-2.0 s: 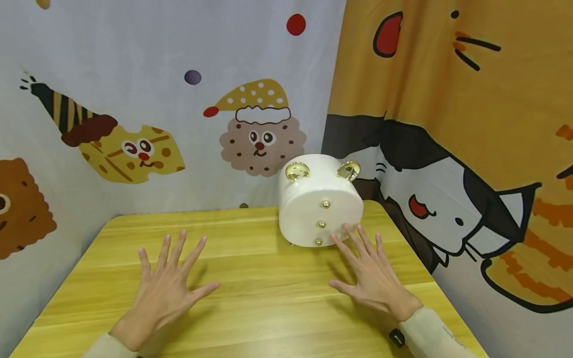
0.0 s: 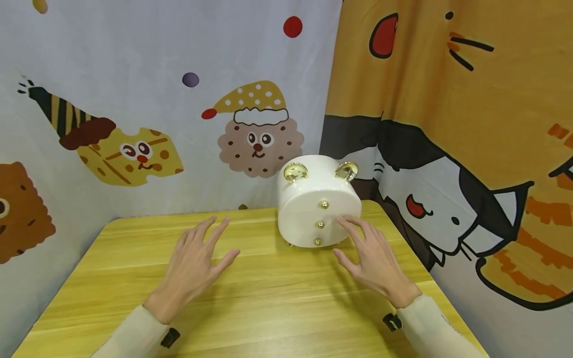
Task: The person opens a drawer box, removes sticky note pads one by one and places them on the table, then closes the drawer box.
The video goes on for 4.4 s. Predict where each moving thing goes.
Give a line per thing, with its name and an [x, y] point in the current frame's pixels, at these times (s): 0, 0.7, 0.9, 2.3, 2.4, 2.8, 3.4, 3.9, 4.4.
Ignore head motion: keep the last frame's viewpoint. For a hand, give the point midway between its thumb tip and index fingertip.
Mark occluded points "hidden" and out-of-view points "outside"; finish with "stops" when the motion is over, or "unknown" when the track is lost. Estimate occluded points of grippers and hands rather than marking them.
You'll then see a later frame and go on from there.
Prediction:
left hand: [233, 237] [244, 227] [249, 224] [278, 206] [280, 204] [290, 201] [301, 198] stops
right hand: [339, 236] [337, 229] [335, 227] [333, 218] [333, 217] [331, 216] [328, 213] stops

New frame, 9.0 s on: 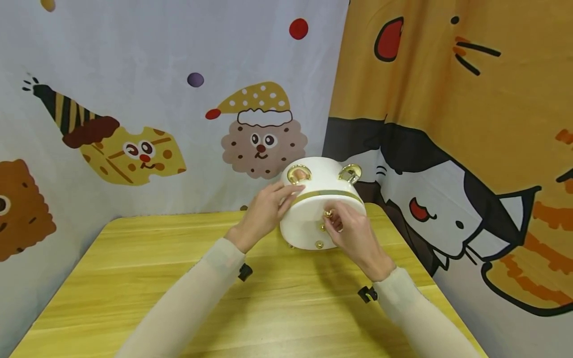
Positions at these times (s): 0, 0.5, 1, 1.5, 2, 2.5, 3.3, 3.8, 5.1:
white drawer with gold knob: [325, 207] [326, 208] [326, 209] [326, 212] [327, 213] [327, 215] [327, 220] [328, 222] [328, 226]
right hand: [327, 218] [328, 220] [329, 224] [330, 227] [330, 231] [331, 235] [332, 242] [333, 246] [333, 253]

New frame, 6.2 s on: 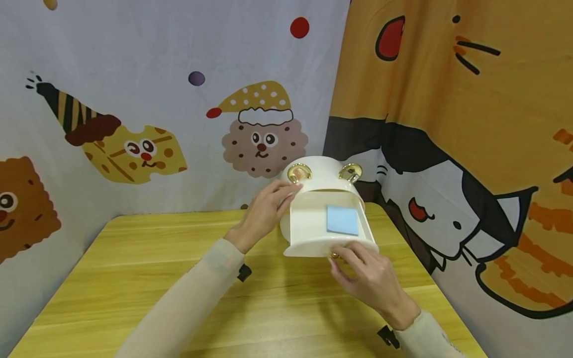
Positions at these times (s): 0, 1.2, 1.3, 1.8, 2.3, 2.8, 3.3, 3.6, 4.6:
right hand: [334, 257] [355, 224] [355, 220] [353, 217] [347, 215] [341, 220] [339, 224] [336, 227] [336, 229]

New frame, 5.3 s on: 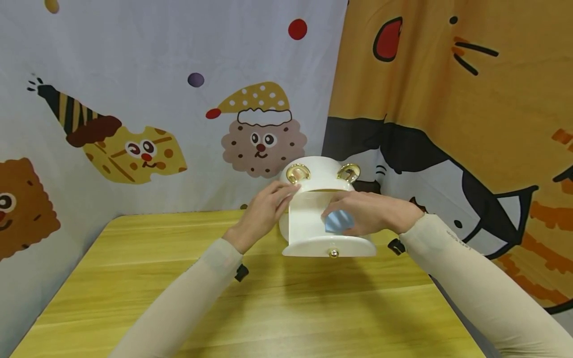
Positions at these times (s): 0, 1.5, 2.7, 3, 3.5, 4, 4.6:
blue sticky note pad: [340, 219] [340, 210] [333, 206] [329, 210] [317, 224] [309, 237] [296, 253]
right hand: [335, 229] [337, 217] [329, 216] [325, 220] [313, 235] [303, 250] [294, 266]

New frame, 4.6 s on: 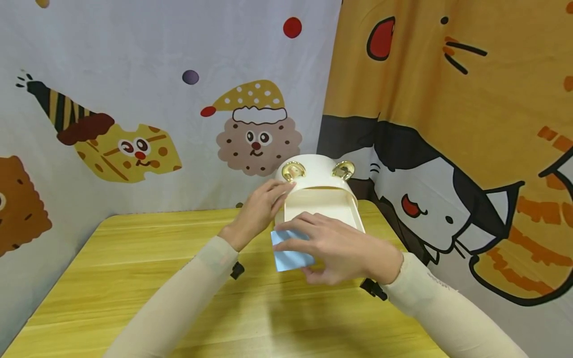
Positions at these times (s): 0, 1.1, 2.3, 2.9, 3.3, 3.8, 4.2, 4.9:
blue sticky note pad: [293, 250] [273, 279] [264, 299] [262, 306] [262, 312] stops
right hand: [290, 262] [270, 291] [261, 313] [258, 318] [256, 325] stops

